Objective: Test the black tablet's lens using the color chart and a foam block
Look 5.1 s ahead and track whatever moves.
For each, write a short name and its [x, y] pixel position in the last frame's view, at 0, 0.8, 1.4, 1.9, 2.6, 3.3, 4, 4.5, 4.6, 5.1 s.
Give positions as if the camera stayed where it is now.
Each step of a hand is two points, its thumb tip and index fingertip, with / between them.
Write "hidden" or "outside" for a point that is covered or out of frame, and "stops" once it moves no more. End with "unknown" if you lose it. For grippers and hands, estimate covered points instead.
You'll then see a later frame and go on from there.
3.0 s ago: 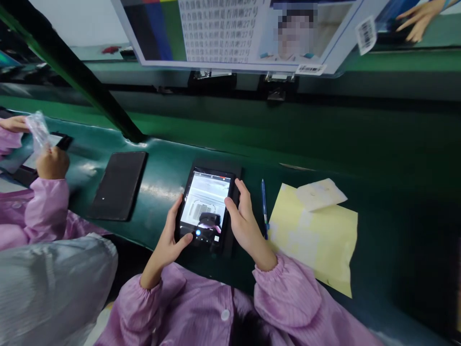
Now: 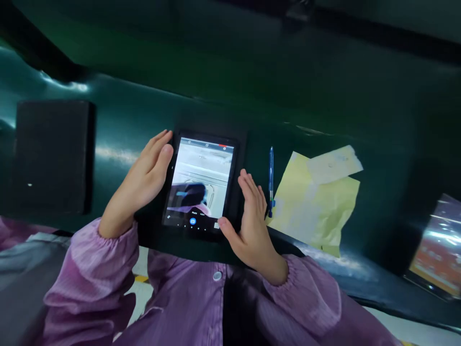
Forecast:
left hand: [168, 145]/[169, 134] [165, 133]/[180, 131] [150, 135]/[176, 111] [156, 140]/[174, 115] [160, 138]/[174, 116] [169, 142]/[185, 125] [168, 136]/[186, 131] [167, 137]/[186, 129] [168, 139]/[186, 128] [177, 146]/[182, 128]
right hand: [221, 212]/[239, 175] [220, 208]/[239, 170] [198, 227]/[248, 178] [193, 227]/[241, 182] [215, 234]/[205, 224] [229, 158]/[224, 134] [203, 263]/[193, 234] [198, 259]/[189, 233] [194, 254]/[189, 233] [186, 261]/[176, 233]

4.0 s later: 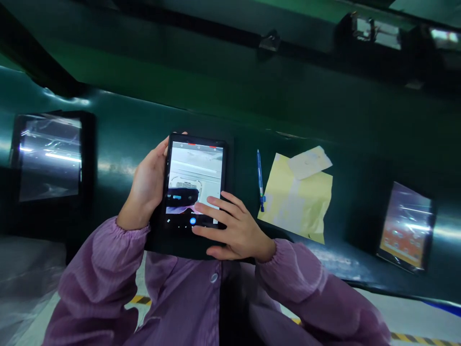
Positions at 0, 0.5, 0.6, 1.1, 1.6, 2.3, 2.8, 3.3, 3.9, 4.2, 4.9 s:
left hand: [169, 142]/[185, 137] [167, 143]/[185, 135] [168, 144]/[185, 134] [177, 150]/[180, 135] [176, 151]/[179, 135] [176, 151]/[180, 136] [175, 150]/[181, 138] [175, 150]/[181, 137] stops
right hand: [207, 253]/[195, 230] [201, 252]/[191, 230] [197, 249]/[191, 230] [190, 254]/[179, 230] [215, 223]/[208, 197] [235, 172]/[232, 149] [238, 175]/[234, 154] [241, 174]/[232, 163] [237, 176]/[230, 162] stops

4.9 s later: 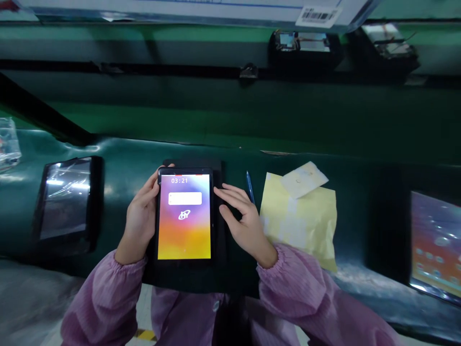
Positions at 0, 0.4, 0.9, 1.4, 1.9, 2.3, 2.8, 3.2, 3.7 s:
white foam block: [305, 180] [305, 180] [305, 180] [279, 185] [241, 192] [239, 194] [216, 163] [211, 163] [212, 164]
left hand: [162, 180]/[165, 167] [160, 181]/[165, 167] [159, 180]/[166, 167] [165, 186]/[165, 169] [166, 204]/[151, 175] [176, 241]/[152, 202] [180, 245]/[154, 201] [185, 247]/[156, 198] [184, 252]/[157, 198]
right hand: [222, 204]/[211, 189] [212, 214]/[203, 202] [284, 171]/[321, 157] unknown

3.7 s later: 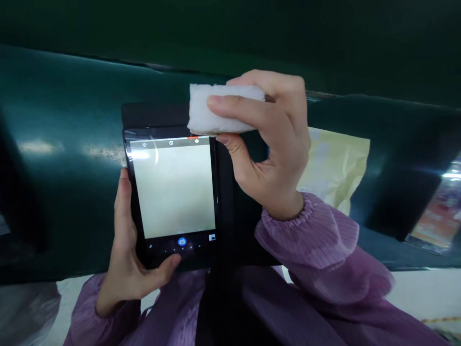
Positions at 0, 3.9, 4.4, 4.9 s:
black tablet: [174, 194] hidden hidden [174, 206]
white foam block: [226, 109] [404, 160] stops
right hand: [222, 122]/[210, 105] outside outside [246, 264]/[229, 244]

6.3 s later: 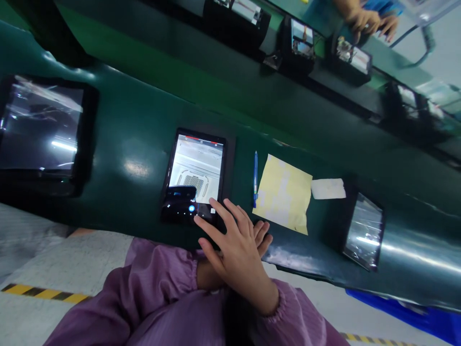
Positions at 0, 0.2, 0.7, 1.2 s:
right hand: [203, 233]/[194, 218] [203, 234]/[194, 219] [290, 203]/[286, 194] [264, 207]/[263, 205]

